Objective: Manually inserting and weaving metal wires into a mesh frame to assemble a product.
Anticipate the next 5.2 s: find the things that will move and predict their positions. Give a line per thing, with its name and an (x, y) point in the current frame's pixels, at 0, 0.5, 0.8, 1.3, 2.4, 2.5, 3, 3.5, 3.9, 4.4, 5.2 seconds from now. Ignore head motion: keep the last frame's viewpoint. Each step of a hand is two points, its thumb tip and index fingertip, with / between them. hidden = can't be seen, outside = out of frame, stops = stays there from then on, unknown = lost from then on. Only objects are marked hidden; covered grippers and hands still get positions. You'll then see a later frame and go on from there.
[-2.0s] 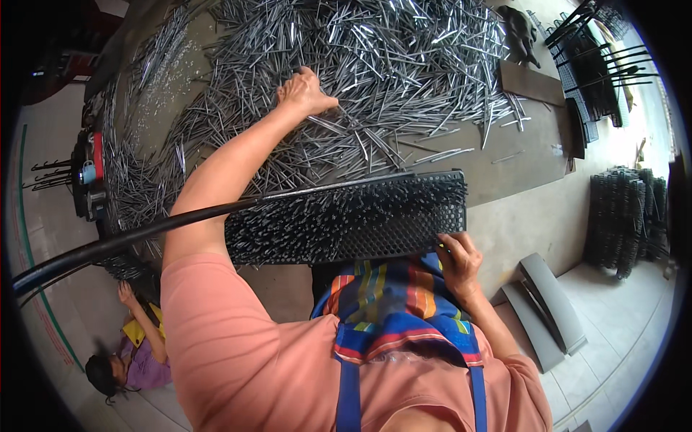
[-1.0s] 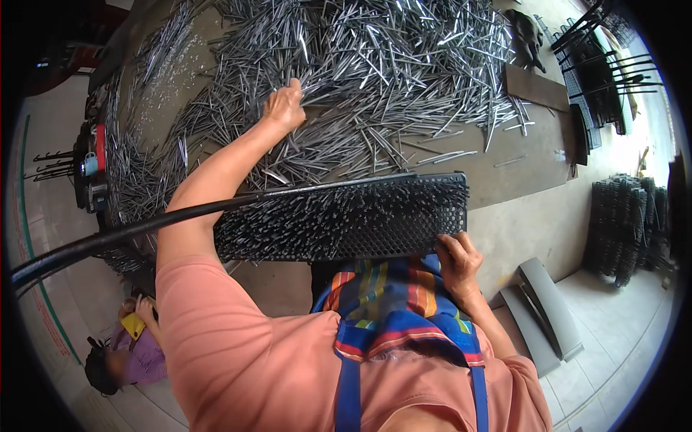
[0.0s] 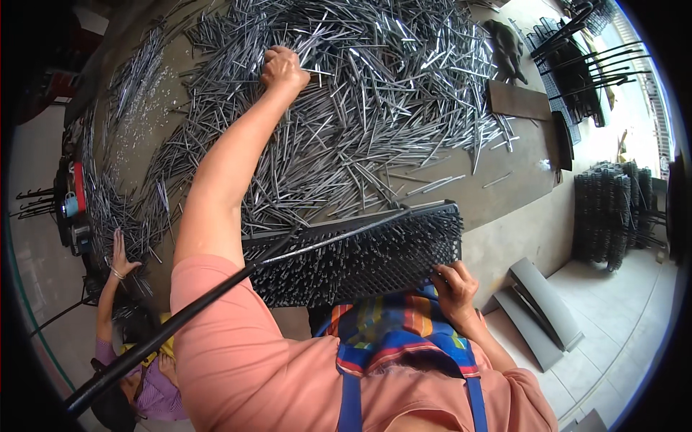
bundle of metal wires: (288, 58) (269, 101) (235, 66) (260, 74) (156, 171) (137, 214) (386, 368) (407, 353) (401, 329) (359, 327) (354, 308)
left hand: (298, 73)/(272, 48) (279, 114)/(276, 110) (273, 62)/(270, 52) (303, 72)/(289, 70) (154, 153)/(156, 146) (144, 198)/(142, 184) (390, 376)/(409, 351) (414, 378)/(426, 356) (410, 347)/(415, 333) (379, 341)/(382, 318) (373, 318)/(371, 307)
right hand: (436, 275)/(439, 269) (448, 269)/(451, 266) (423, 140)/(404, 136) (308, 73)/(306, 88) (361, 198)/(358, 180) (347, 256)/(345, 238) (378, 361)/(354, 344) (444, 313)/(417, 291) (453, 296)/(450, 293) (408, 281)/(411, 272) (360, 274)/(363, 265)

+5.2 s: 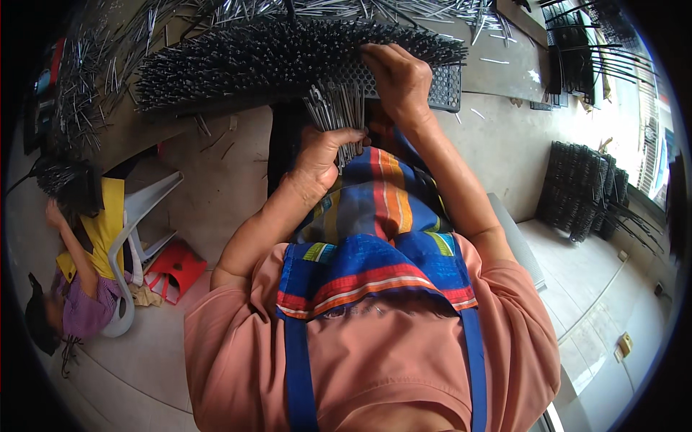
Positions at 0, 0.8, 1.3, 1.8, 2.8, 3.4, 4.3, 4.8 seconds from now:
bundle of metal wires: (339, 119) (339, 122) (342, 133) (345, 120) (344, 119) (348, 119) (356, 117) (368, 121)
left hand: (361, 133)/(360, 122) (361, 136)/(358, 122) (359, 147)/(361, 135) (364, 139)/(364, 121) (365, 135)/(363, 125) (367, 138)/(368, 129) (374, 137)/(375, 123) (385, 141)/(387, 119)
right hand: (362, 58)/(366, 51) (365, 97)/(369, 100) (404, 63)/(405, 61) (364, 54)/(364, 46) (400, 52)/(407, 50) (388, 59)/(392, 54) (386, 58)/(385, 46) (386, 107)/(388, 109)

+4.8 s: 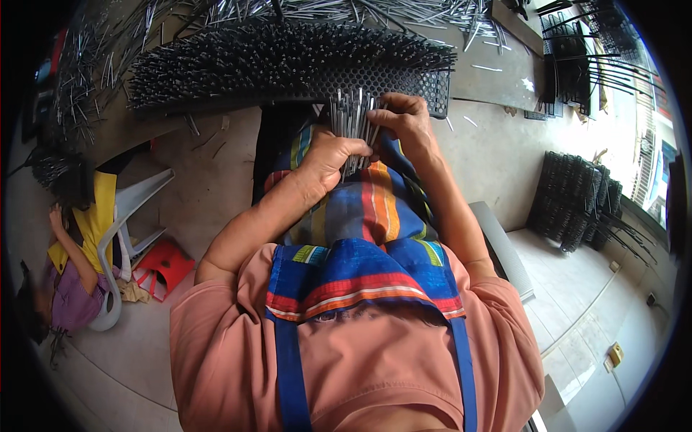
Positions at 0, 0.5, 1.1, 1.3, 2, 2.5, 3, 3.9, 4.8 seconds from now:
bundle of metal wires: (353, 125) (354, 117) (350, 115) (348, 113) (355, 117) (367, 127) (351, 119) (359, 116) (346, 116)
left hand: (369, 146)/(372, 124) (371, 134)/(371, 124) (367, 133)/(367, 121) (365, 133)/(367, 121) (376, 137)/(378, 118) (381, 149)/(385, 130) (370, 140)/(371, 127) (373, 138)/(376, 121) (364, 134)/(365, 129)
right hand: (371, 112)/(373, 113) (414, 59)/(415, 56) (389, 58)/(392, 50) (394, 57)/(396, 49) (384, 103)/(387, 108) (389, 109)/(391, 113) (424, 94)/(422, 93) (405, 62)/(409, 59) (386, 56)/(391, 53)

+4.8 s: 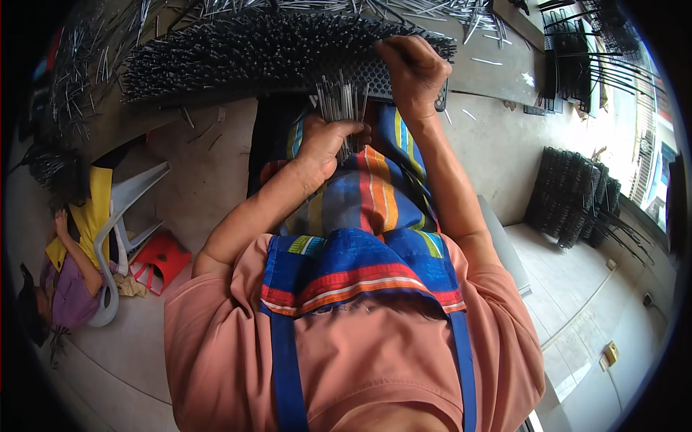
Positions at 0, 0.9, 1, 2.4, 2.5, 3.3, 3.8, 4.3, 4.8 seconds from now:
bundle of metal wires: (343, 108) (348, 106) (349, 105) (351, 107) (354, 105) (373, 109) (376, 107) (375, 107) (368, 109)
left hand: (361, 126)/(361, 121) (369, 129)/(372, 111) (372, 126)/(373, 111) (371, 120)/(374, 112) (376, 120)/(378, 109) (391, 127)/(392, 120) (394, 125)/(394, 121) (395, 122)/(396, 117) (390, 123)/(389, 115)
right hand: (383, 48)/(389, 44) (374, 91)/(378, 93) (375, 98)/(379, 100) (398, 59)/(405, 53) (381, 85)/(383, 81) (453, 58)/(456, 56) (431, 62)/(435, 58) (433, 69)/(440, 60) (466, 77)/(467, 77)

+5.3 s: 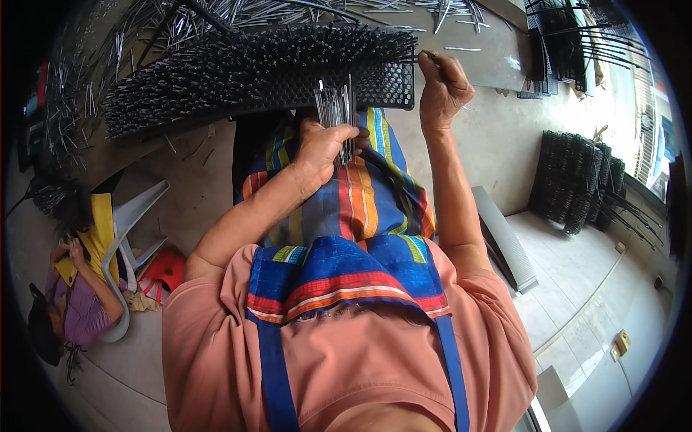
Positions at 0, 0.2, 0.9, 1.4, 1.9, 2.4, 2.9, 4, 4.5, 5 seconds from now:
left hand: (357, 129)/(359, 118) (355, 129)/(357, 121) (357, 130)/(358, 122) (362, 140)/(364, 129) (354, 127)/(356, 117) (357, 131)/(357, 117) (355, 125)/(358, 120) (357, 125)/(358, 117) (356, 127)/(358, 118) (370, 133)/(374, 121)
right hand: (425, 56)/(426, 55) (405, 61)/(410, 58) (410, 57)/(413, 42) (364, 104)/(367, 107) (390, 52)/(390, 48) (378, 58)/(381, 53) (376, 52)/(378, 41) (404, 58)/(407, 54) (392, 51)/(392, 45) (371, 101)/(375, 109)

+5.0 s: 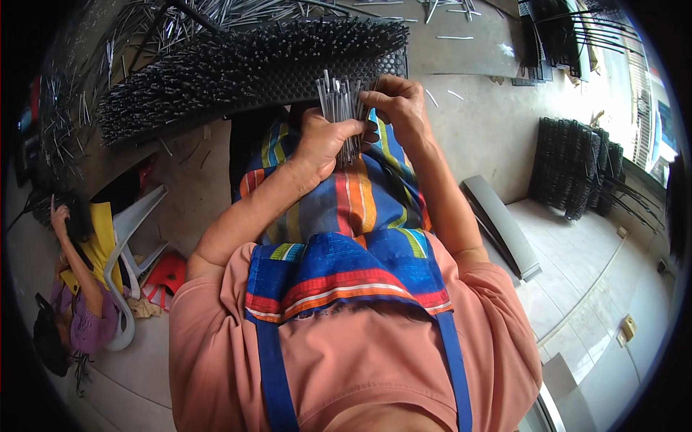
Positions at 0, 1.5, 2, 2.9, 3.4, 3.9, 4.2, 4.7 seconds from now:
right hand: (365, 94)/(370, 101) (366, 99)/(368, 101) (432, 49)/(435, 50) (413, 53)/(417, 51) (411, 54)/(413, 43) (416, 50)/(416, 36) (415, 53)/(414, 36) (412, 65)/(418, 51)

